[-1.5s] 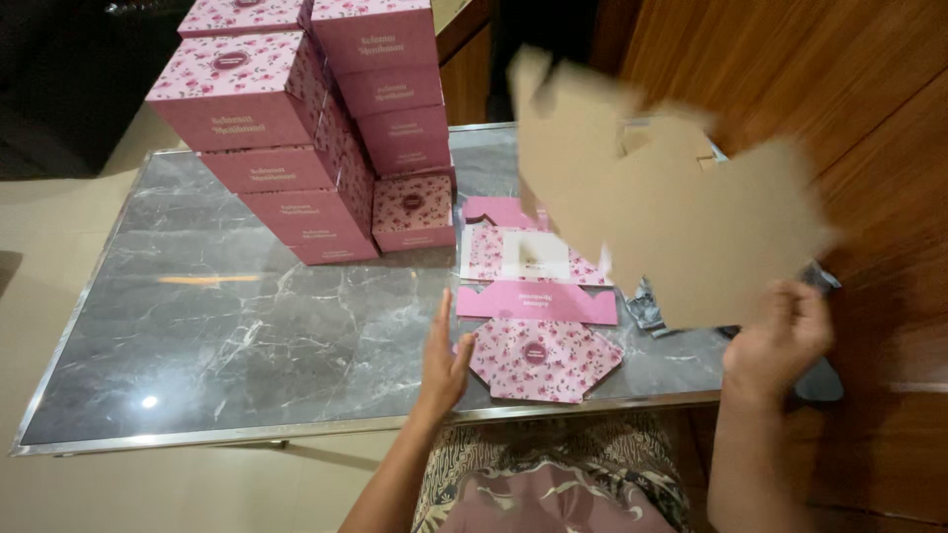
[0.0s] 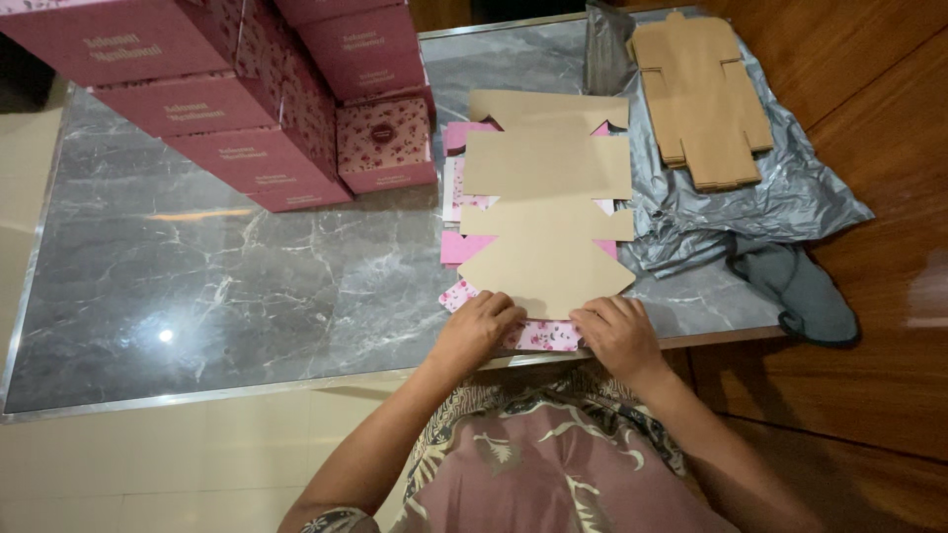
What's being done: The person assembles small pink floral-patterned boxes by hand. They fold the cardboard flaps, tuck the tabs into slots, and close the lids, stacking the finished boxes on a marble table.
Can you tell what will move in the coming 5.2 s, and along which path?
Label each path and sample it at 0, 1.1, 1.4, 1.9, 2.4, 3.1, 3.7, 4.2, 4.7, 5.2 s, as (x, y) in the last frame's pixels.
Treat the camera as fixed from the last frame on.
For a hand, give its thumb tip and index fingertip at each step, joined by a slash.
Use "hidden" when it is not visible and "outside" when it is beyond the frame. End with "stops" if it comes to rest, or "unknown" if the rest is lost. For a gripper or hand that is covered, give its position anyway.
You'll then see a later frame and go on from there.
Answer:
pink floral cardboard box blank: (547, 204) (548, 199) (545, 201) (545, 208) (550, 198) (550, 181) (556, 177) (559, 168) (561, 162) (562, 161)
left hand: (507, 330)/(520, 314) (526, 344)/(541, 299) (529, 368)/(534, 296) (507, 324)/(506, 305) (482, 261)/(492, 215) (489, 212)/(487, 198) (561, 209)/(563, 167) (558, 209)/(549, 169) (533, 199)/(525, 153) (503, 205)/(506, 209)
right hand: (576, 327)/(575, 314) (568, 310)/(596, 303) (544, 312)/(565, 305) (586, 328)/(591, 316) (613, 281)/(616, 276) (610, 242)/(618, 238) (610, 207)/(611, 204) (567, 204)/(556, 172) (556, 202)/(540, 161) (616, 243)/(711, 198)

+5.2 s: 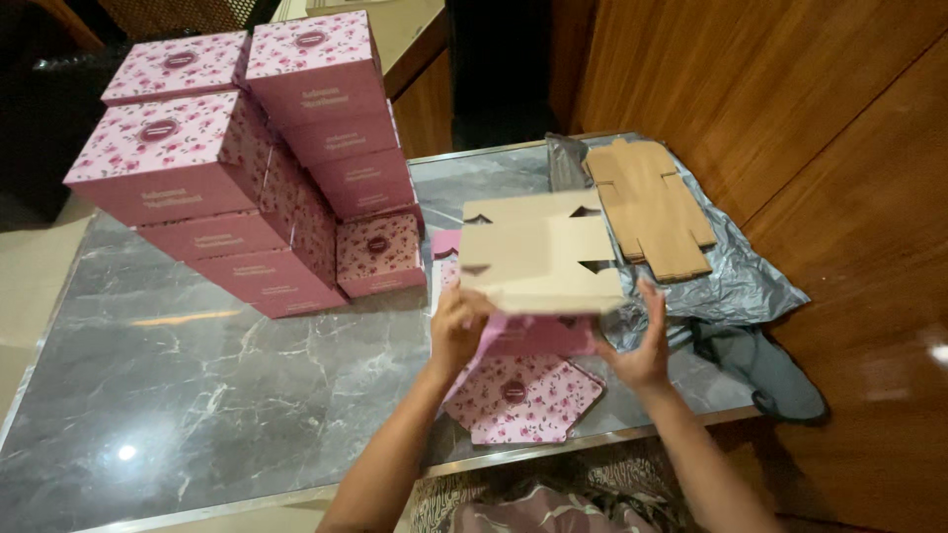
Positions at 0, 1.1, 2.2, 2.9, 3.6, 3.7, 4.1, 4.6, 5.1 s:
pink floral cardboard box blank: (536, 266) (509, 336) (501, 331) (508, 335) (501, 342) (503, 338) (517, 345) (529, 372) (528, 367)
left hand: (488, 305)/(491, 309) (441, 366)/(453, 366) (532, 365)/(527, 326) (512, 358)/(510, 322) (464, 389)/(423, 342) (456, 395)/(423, 345) (452, 427)/(468, 426) (494, 390)/(495, 360) (529, 395)/(524, 344)
right hand: (590, 335)/(663, 293) (567, 322)/(565, 319) (546, 310)/(546, 291) (515, 339)/(500, 310) (568, 329)/(582, 293) (612, 316)/(616, 288) (564, 309)/(561, 281) (528, 322)/(509, 267) (525, 296)/(515, 268)

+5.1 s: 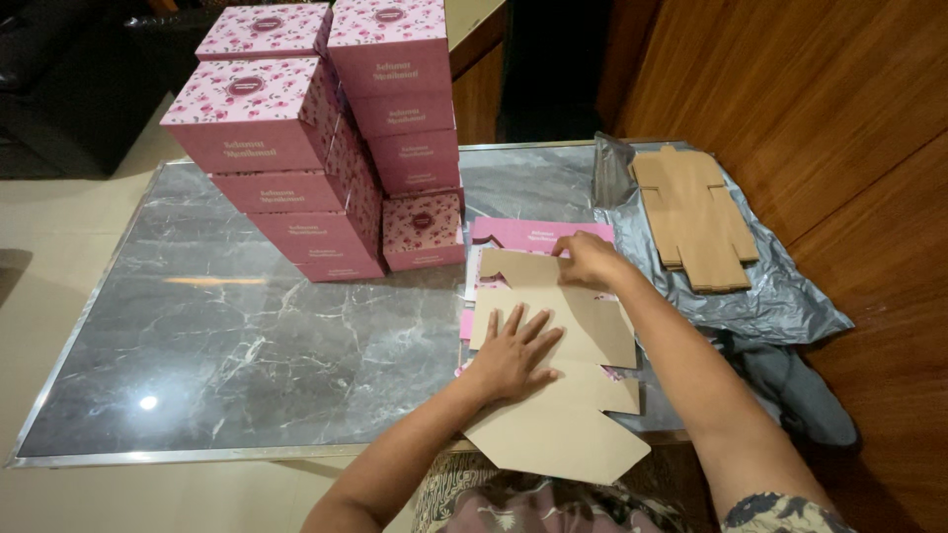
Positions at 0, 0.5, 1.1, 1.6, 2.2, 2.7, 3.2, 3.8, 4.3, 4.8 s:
pink floral cardboard box blank: (558, 352) (560, 366) (555, 375) (552, 379) (557, 379) (569, 333) (592, 335) stops
left hand: (558, 377)/(559, 329) (558, 374)/(561, 327) (554, 350)/(538, 298) (553, 355)/(540, 300) (508, 321)/(512, 301) (446, 284)/(453, 292) (489, 362)/(483, 323) (469, 368)/(475, 340) (475, 378)/(485, 363) (477, 367)/(481, 359)
right hand: (563, 284)/(557, 255) (569, 300)/(542, 282) (553, 348)/(546, 312) (548, 340)/(551, 303) (621, 350)/(656, 303) (673, 392)/(670, 357) (641, 326)/(653, 294) (509, 374)/(507, 363) (521, 372)/(526, 365) (513, 367)/(516, 362)

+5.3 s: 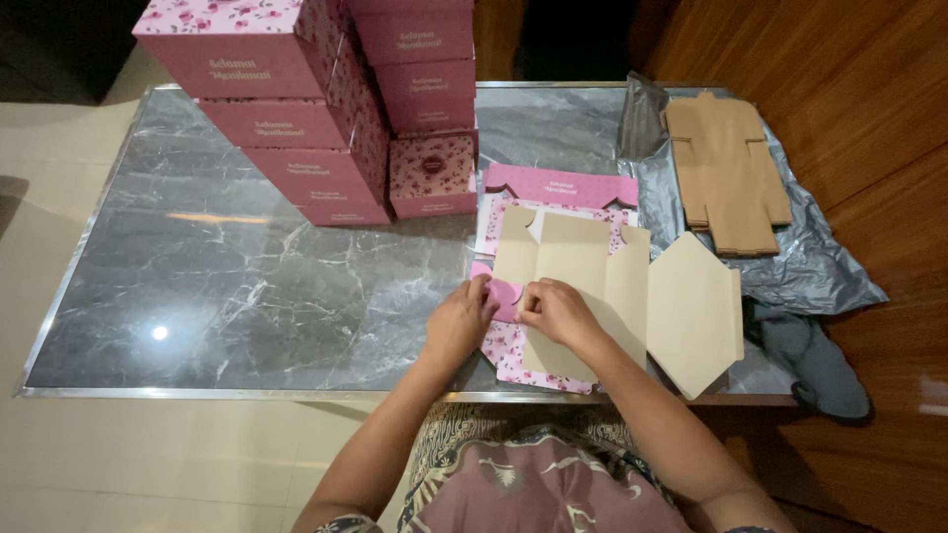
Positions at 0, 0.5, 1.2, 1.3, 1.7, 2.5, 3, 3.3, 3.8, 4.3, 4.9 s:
pink floral cardboard box blank: (603, 301) (605, 306) (606, 300) (605, 299) (607, 296) (605, 297) (566, 300) (563, 296) (561, 293) (554, 296) (545, 294)
left hand: (497, 304)/(487, 278) (507, 322)/(504, 315) (500, 355)/(503, 334) (500, 347)/(502, 330) (552, 391)/(576, 368) (533, 340)/(540, 332) (503, 354)/(507, 353) (506, 375)/(508, 345) (503, 351)/(496, 351) (480, 344)/(476, 346) (560, 375)/(575, 319)
right hand: (519, 319)/(533, 312) (565, 395)/(560, 350) (579, 335)/(571, 327) (577, 326)/(573, 318) (572, 327)/(574, 296) (631, 411)/(618, 348) (614, 376)/(595, 351) (600, 340)/(600, 321) (571, 348)/(595, 287) (635, 409)/(622, 342) (629, 382)/(618, 356)

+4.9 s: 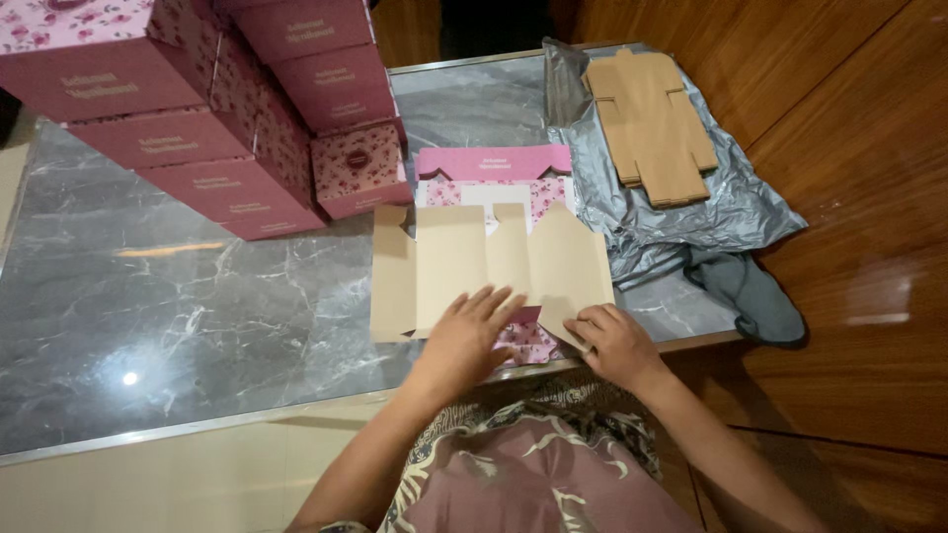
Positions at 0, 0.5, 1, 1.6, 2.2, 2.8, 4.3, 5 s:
pink floral cardboard box blank: (489, 274) (492, 269) (487, 268) (535, 295) (559, 218) (554, 223) (518, 248) (517, 254)
left hand: (512, 352)/(519, 294) (563, 369)/(558, 321) (559, 352)/(570, 316) (556, 372)/(574, 363) (480, 242)/(503, 221) (555, 327)/(563, 290) (561, 316)/(537, 264) (530, 313)/(522, 258)
right hand: (583, 347)/(569, 324) (573, 308)/(581, 288) (593, 268)/(600, 249) (609, 243)/(611, 211) (597, 298)/(605, 280) (591, 303)/(609, 273) (611, 270)/(616, 253) (521, 314)/(541, 267)

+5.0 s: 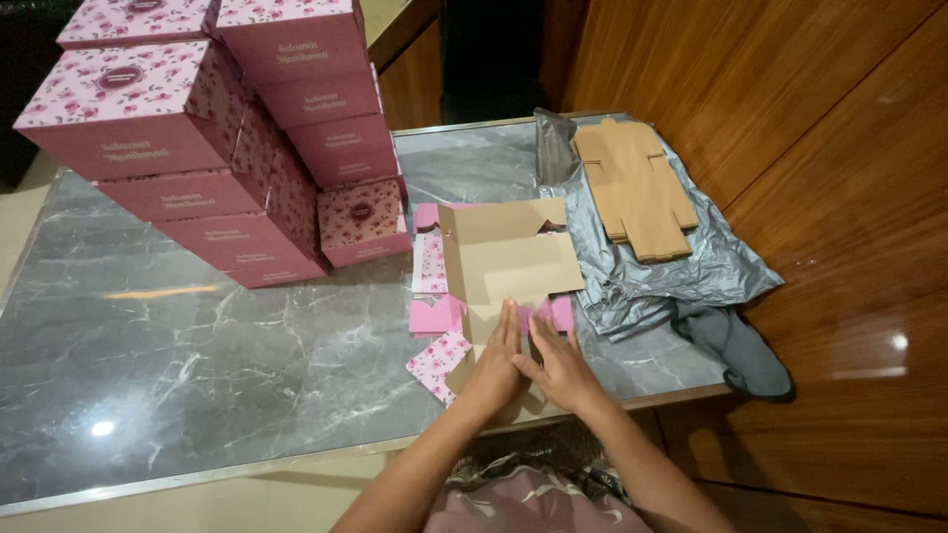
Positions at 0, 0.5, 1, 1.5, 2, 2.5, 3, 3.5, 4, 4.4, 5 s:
pink floral cardboard box blank: (511, 301) (509, 301) (502, 303) (504, 304) (504, 307) (506, 305) (505, 335) (496, 341) (496, 344) (489, 337) (514, 318)
left hand: (524, 359)/(516, 305) (536, 371)/(525, 337) (533, 311)/(530, 308) (513, 309)/(515, 278) (514, 308)/(494, 261) (508, 298)/(506, 286) (511, 314)/(508, 314) (523, 291)/(508, 245) (515, 295)/(508, 258) (447, 230)/(449, 217) (408, 260)/(420, 230)
right hand: (515, 359)/(534, 313) (536, 324)/(538, 292) (588, 279)/(596, 259) (566, 258)/(558, 244) (498, 293)/(504, 267) (533, 252)/(535, 233) (551, 233)/(551, 221) (532, 245)/(532, 228) (496, 260)/(504, 242) (554, 305)/(553, 279) (617, 332)/(608, 295)

